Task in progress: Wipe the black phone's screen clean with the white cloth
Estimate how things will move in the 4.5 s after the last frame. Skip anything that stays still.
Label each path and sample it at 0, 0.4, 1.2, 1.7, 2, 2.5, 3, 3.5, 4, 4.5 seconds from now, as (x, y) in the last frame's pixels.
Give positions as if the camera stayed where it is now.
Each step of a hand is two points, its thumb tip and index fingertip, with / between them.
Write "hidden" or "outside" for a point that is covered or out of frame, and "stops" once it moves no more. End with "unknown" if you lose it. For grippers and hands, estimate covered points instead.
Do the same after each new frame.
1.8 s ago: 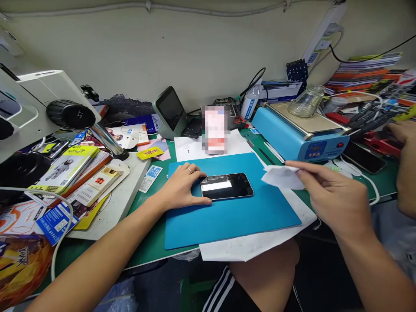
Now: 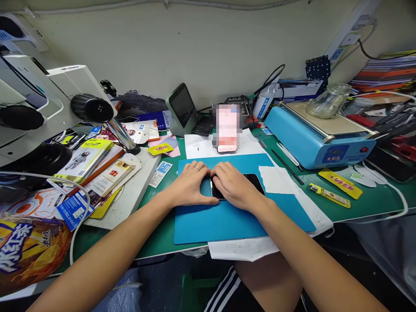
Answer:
clear glass screen protector: (235, 185) (236, 186) (236, 186) (236, 185) (237, 185) (237, 186) (237, 185) (239, 183) (232, 166) (232, 166)
left hand: (219, 203)/(212, 180) (219, 203)/(212, 181) (220, 202)/(213, 179) (220, 202)/(214, 178) (220, 201)/(214, 179) (220, 201)/(215, 178) (220, 198)/(216, 179) (220, 181)/(216, 180) (213, 169)/(207, 173) (213, 173)/(211, 179)
right hand: (215, 176)/(211, 181) (215, 176)/(212, 181) (215, 176)/(211, 179) (216, 172)/(213, 177) (216, 173)/(212, 175) (275, 173)/(268, 173) (266, 180)/(260, 177) (269, 177)/(261, 178) (266, 160)/(261, 158) (269, 175)/(268, 180)

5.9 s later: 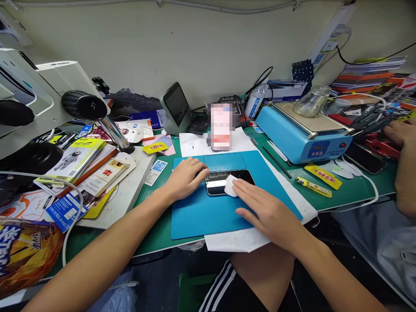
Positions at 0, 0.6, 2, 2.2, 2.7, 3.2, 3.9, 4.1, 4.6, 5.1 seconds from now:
white cloth: (231, 185) (212, 176) (234, 172) (247, 173) (224, 173) (227, 187) (228, 187) (245, 184) (257, 187) (244, 174)
right hand: (238, 207)/(230, 185) (195, 210)/(203, 178) (216, 197)/(221, 174) (235, 189)/(238, 170) (199, 197)/(210, 171) (208, 222)/(209, 191) (206, 220)/(208, 190) (228, 210)/(229, 184) (234, 209)/(241, 184) (216, 194)/(224, 172)

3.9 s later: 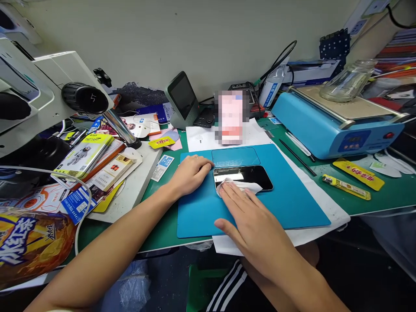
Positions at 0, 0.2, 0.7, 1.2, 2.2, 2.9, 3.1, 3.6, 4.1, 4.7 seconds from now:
white cloth: (240, 186) (265, 184) (281, 189) (258, 173) (234, 170) (233, 173) (232, 171) (238, 177) (235, 187) (236, 192)
left hand: (209, 163)/(215, 169) (210, 163)/(215, 169) (210, 163)/(215, 169) (211, 162)/(216, 167) (203, 154)/(210, 159) (204, 155)/(211, 160) (204, 155)/(210, 160) (204, 155)/(211, 160) (206, 158)/(212, 160) (209, 159)/(213, 162)
right hand: (214, 221)/(216, 188) (239, 210)/(241, 181) (246, 210)/(255, 182) (225, 192)/(235, 168) (205, 190)/(212, 168) (208, 198)/(211, 173) (207, 195)/(209, 171) (212, 208)/(215, 178) (206, 222)/(212, 187) (204, 234)/(212, 194)

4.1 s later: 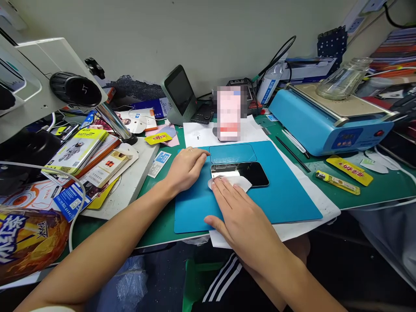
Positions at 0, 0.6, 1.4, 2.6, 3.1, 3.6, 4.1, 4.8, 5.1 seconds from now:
white cloth: (233, 183) (233, 187) (277, 180) (270, 164) (275, 180) (225, 165) (266, 163) (288, 164) (292, 159)
right hand: (204, 217)/(209, 183) (201, 228)/(209, 189) (251, 203)/(251, 174) (248, 186)/(252, 163) (248, 211)/(252, 181) (200, 199)/(205, 171) (252, 183)/(251, 164) (287, 147)/(284, 133) (253, 157)/(248, 140)

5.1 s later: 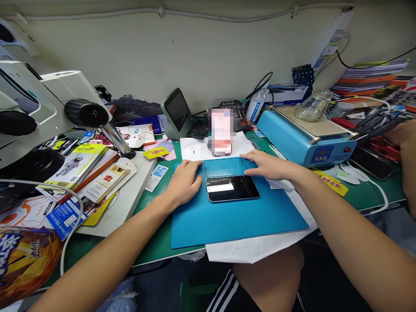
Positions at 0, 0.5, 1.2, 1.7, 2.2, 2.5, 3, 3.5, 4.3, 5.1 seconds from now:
clear glass screen protector: (226, 167) (226, 167) (226, 168) (232, 183) (232, 182) (233, 185) stops
left hand: (199, 174)/(203, 164) (201, 174)/(206, 163) (210, 176)/(207, 152) (217, 188)/(216, 177) (218, 198)/(216, 177) (218, 202)/(218, 179) stops
right hand: (242, 170)/(238, 155) (243, 173)/(235, 158) (241, 169)/(235, 153) (257, 186)/(245, 183) (253, 189)/(247, 168) (251, 195)/(245, 171) (251, 196)/(243, 175) stops

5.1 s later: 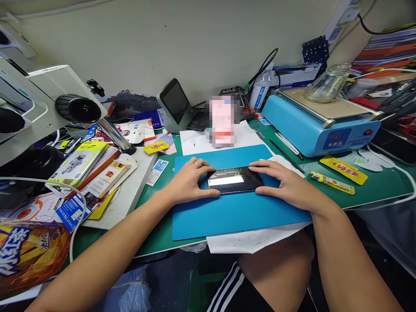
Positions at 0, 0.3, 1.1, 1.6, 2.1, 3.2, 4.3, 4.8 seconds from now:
white cloth: (283, 163) (283, 163) (283, 163) (283, 163) (283, 163) (283, 163) (236, 178) (228, 179)
right hand: (256, 188)/(246, 168) (255, 188)/(246, 167) (262, 175)/(252, 158) (255, 188)/(248, 161) (252, 187)/(245, 164) (231, 198)/(235, 180) (245, 185)/(236, 184) (245, 191)/(226, 184)

